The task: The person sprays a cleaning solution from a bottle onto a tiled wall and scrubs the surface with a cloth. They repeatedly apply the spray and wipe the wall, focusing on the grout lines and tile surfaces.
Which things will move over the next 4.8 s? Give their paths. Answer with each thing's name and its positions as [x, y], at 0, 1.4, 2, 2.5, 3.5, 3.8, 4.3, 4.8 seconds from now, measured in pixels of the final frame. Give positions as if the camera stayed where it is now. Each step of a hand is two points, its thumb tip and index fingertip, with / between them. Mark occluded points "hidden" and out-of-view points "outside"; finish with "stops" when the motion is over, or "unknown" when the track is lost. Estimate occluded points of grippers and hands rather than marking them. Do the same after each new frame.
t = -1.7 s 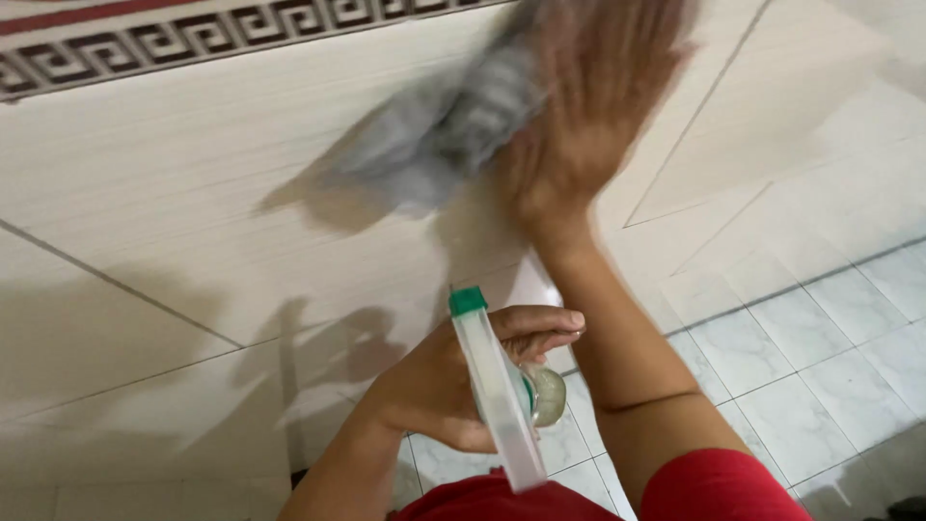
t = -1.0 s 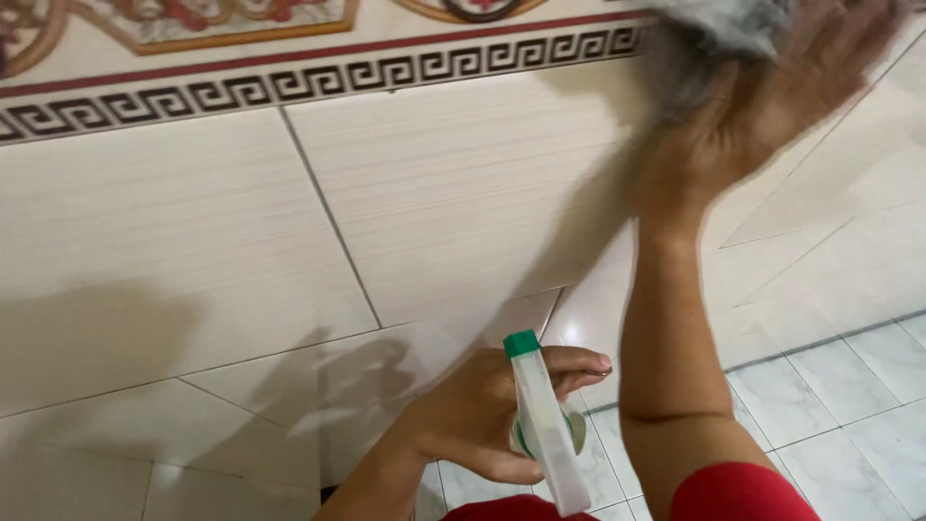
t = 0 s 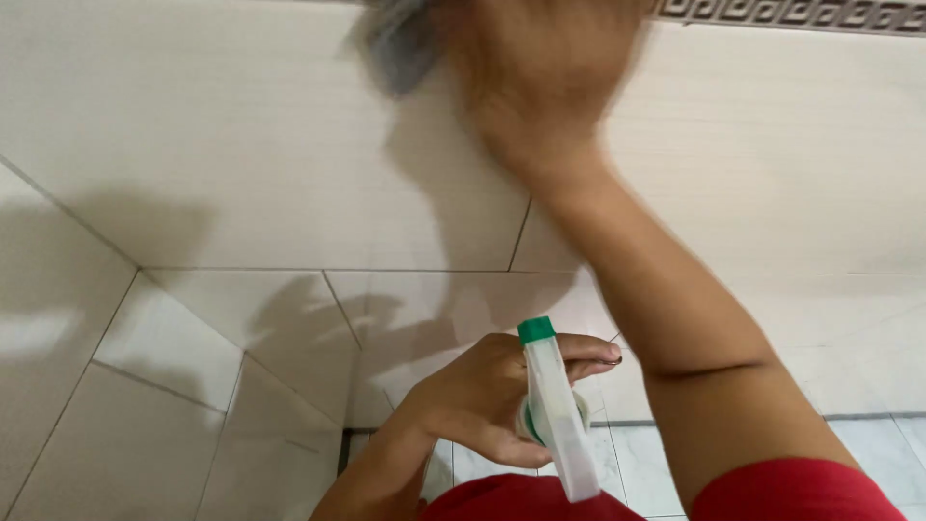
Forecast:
clear spray bottle with green nozzle: [553, 414] [683, 404] outside outside [721, 277] [739, 311] [681, 392] [629, 298]
gray cleaning cloth: hidden [753, 264] outside outside [884, 20] outside [452, 201] [923, 145]
small metal coin: [611, 360] [752, 365] [914, 288] outside [814, 254] [822, 289] [753, 360] [701, 260]
left hand: [537, 460]/[606, 360] [683, 458]/[762, 360] [908, 369]/outside outside [706, 361]/[821, 252] [716, 378]/[826, 284] [658, 429]/[759, 354] [639, 376]/[703, 265]

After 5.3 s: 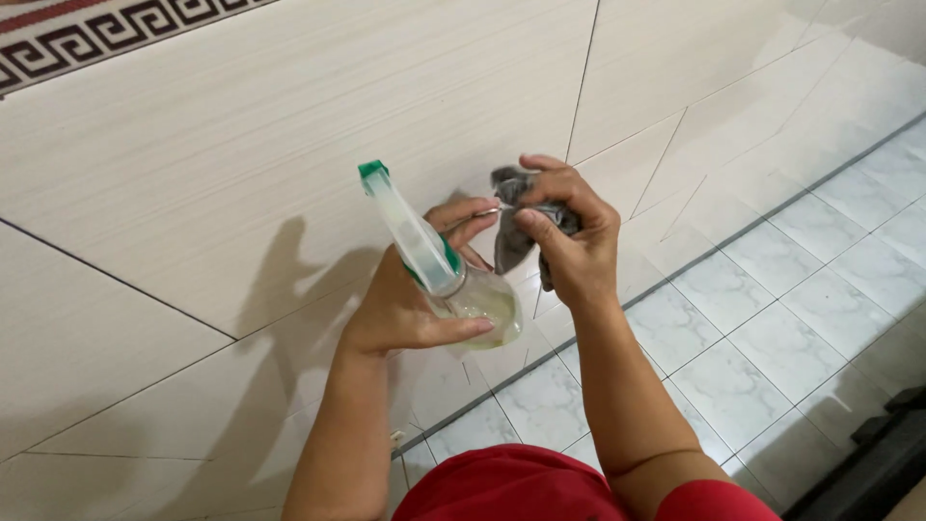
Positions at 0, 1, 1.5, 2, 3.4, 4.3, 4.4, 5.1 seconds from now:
clear spray bottle with green nozzle: [446, 272] [412, 259] [420, 269] [428, 271] [440, 272] stops
gray cleaning cloth: [524, 220] [474, 157] [465, 137] [474, 139] [476, 145] [484, 121] [467, 125] [464, 119]
small metal coin: [495, 210] [458, 106] [437, 92] [446, 93] [443, 106] [464, 67] [433, 80] [434, 73]
left hand: [486, 332]/[484, 207] [465, 305]/[424, 172] [465, 308]/[450, 214] [474, 308]/[440, 204] [486, 314]/[423, 180] [482, 318]/[423, 184] stops
right hand: [515, 219]/[525, 200] [468, 110]/[470, 115] [435, 91]/[449, 99] [449, 92]/[457, 99] [448, 101]/[457, 107] [465, 68]/[473, 76] [443, 72]/[454, 79] [436, 73]/[446, 77]

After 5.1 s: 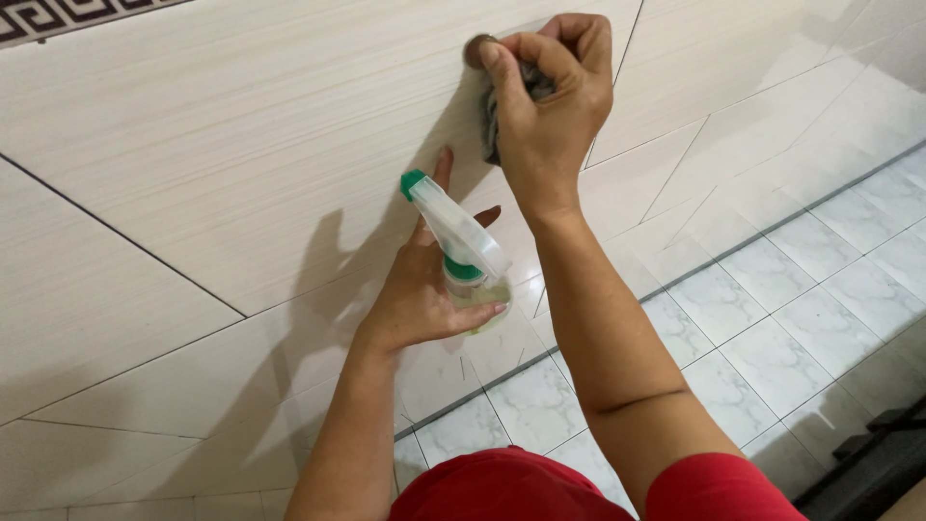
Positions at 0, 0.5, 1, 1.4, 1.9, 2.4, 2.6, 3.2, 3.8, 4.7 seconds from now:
gray cleaning cloth: [506, 101] [524, 88] [512, 88] [509, 87] [486, 88] [474, 86] [486, 88] [459, 108] [488, 88] [482, 80]
small metal coin: [480, 49] [505, 21] [486, 29] [485, 25] [451, 36] [427, 51] [452, 32] [411, 78] [452, 36] [435, 21]
left hand: [501, 312]/[456, 169] [505, 312]/[451, 166] [501, 312]/[446, 167] [501, 311]/[452, 171] [503, 314]/[437, 168] [501, 310]/[442, 173] [501, 314]/[443, 175] [496, 313]/[489, 215] [504, 311]/[476, 208] [505, 314]/[478, 200]
right hand: [482, 50]/[492, 55] [496, 21]/[509, 35] [484, 24]/[498, 33] [476, 28]/[488, 36] [455, 26]/[469, 36] [439, 28]/[458, 34] [457, 25]/[473, 34] [431, 58]/[446, 68] [444, 38]/[458, 51] [441, 11]/[460, 26]

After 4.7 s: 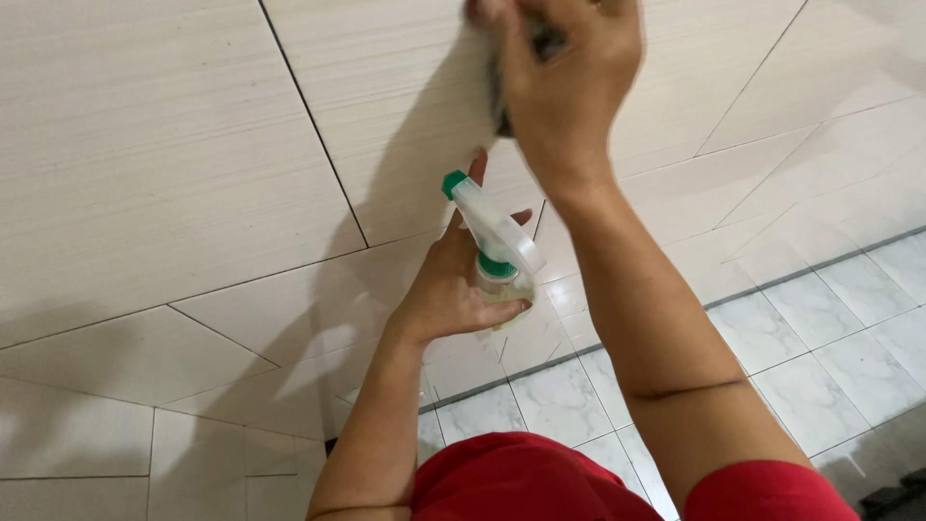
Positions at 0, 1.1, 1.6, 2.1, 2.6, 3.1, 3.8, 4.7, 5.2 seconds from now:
clear spray bottle with green nozzle: [498, 260] [473, 277] [479, 288] [477, 288] [429, 294] [427, 301] [441, 320] [455, 319] [484, 330]
gray cleaning cloth: [521, 69] [442, 122] [453, 163] [462, 198] [470, 229] [495, 247] outside [640, 116] [574, 135]
small metal coin: [479, 9] [386, 107] [405, 145] [420, 178] [434, 206] [463, 233] [470, 257] [486, 266] [516, 274]
left hand: [527, 306]/[508, 191] [498, 320]/[476, 234] [497, 333]/[498, 257] [499, 323]/[485, 242] [487, 333]/[414, 203] [488, 350]/[468, 240] [491, 360]/[463, 257] [491, 360]/[480, 259] [516, 365]/[512, 271]
right hand: outside/[503, 14] [404, 82]/[420, 100] unknown

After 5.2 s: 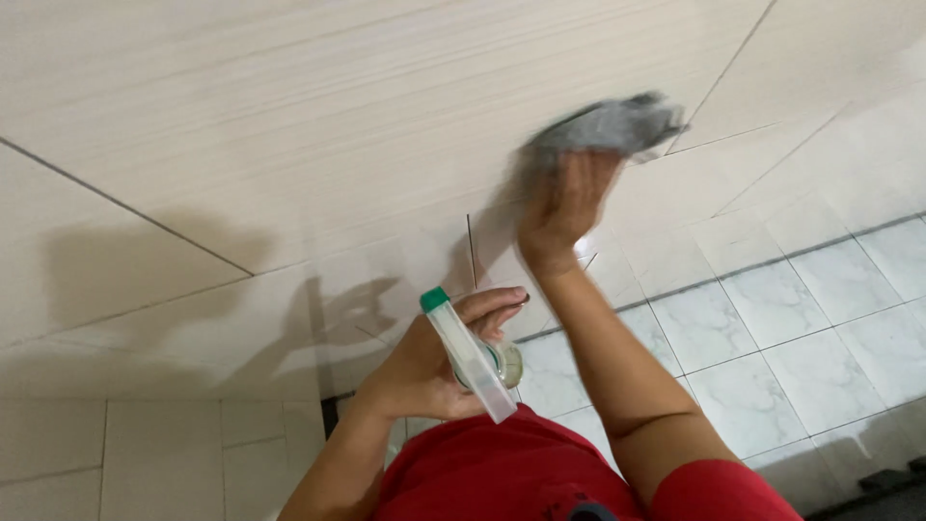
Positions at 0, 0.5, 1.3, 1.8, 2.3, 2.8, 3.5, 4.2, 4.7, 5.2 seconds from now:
clear spray bottle with green nozzle: [480, 362] [444, 338] [467, 258] [459, 235] [470, 236] [481, 226] [480, 233] stops
gray cleaning cloth: [608, 130] [488, 264] [531, 240] [542, 203] [551, 199] [549, 197] [571, 199] [563, 202] [557, 204] [553, 198]
small metal coin: [521, 300] [496, 278] [520, 205] [539, 160] [547, 158] [541, 162] [573, 158] [557, 163] [553, 165] [545, 165]
left hand: [512, 403]/[517, 295] [483, 399]/[486, 278] [517, 317]/[518, 218] [485, 278]/[484, 219] [500, 278]/[496, 214] [514, 266]/[503, 204] [514, 274]/[510, 211] [516, 274]/[508, 214] stops
right hand: [545, 171]/[559, 142] [506, 261]/[483, 252] [510, 210]/[527, 200] [540, 167]/[549, 162] [547, 163]/[559, 158] [550, 161]/[560, 156] [568, 163]/[578, 159] [553, 170]/[565, 164] stops

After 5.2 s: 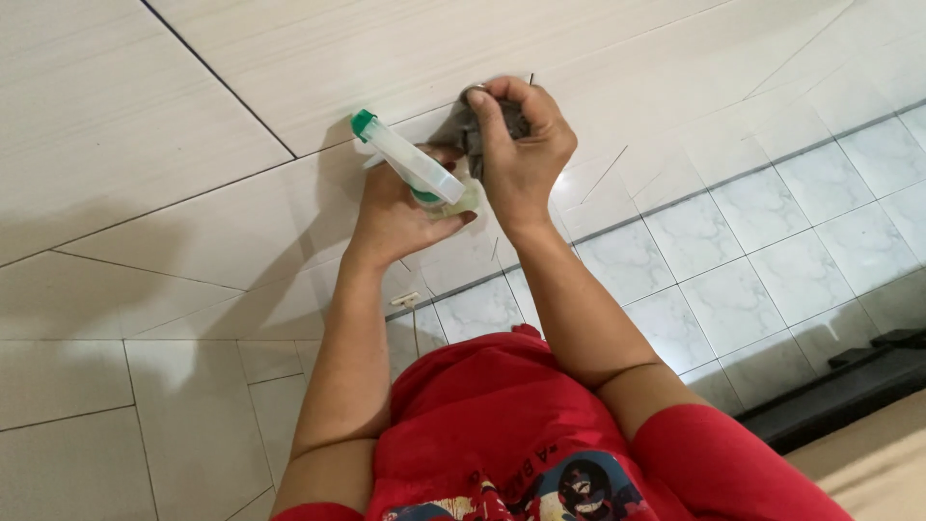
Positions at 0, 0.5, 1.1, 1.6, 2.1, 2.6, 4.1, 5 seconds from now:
clear spray bottle with green nozzle: [425, 181] [424, 186] [430, 183] [418, 187] [445, 241] [408, 223] [340, 178] [302, 206]
gray cleaning cloth: [488, 127] [541, 102] [481, 118] [463, 128] [458, 190] [420, 163] [392, 176] [360, 184]
small metal coin: [475, 91] [547, 49] [463, 82] [435, 95] [457, 157] [445, 130] [483, 135] [436, 111]
left hand: [469, 221]/[452, 158] [467, 228]/[455, 161] [472, 226]/[455, 163] [467, 235]/[441, 156] [478, 290]/[420, 153] [466, 258]/[402, 171] [408, 198]/[310, 153] [372, 216]/[299, 177]
right hand: [484, 91]/[491, 84] [543, 58]/[552, 49] [459, 87]/[469, 79] [441, 103]/[452, 99] [459, 160]/[460, 160] [448, 129]/[455, 133] [485, 132]/[490, 137] [433, 116]/[442, 113]

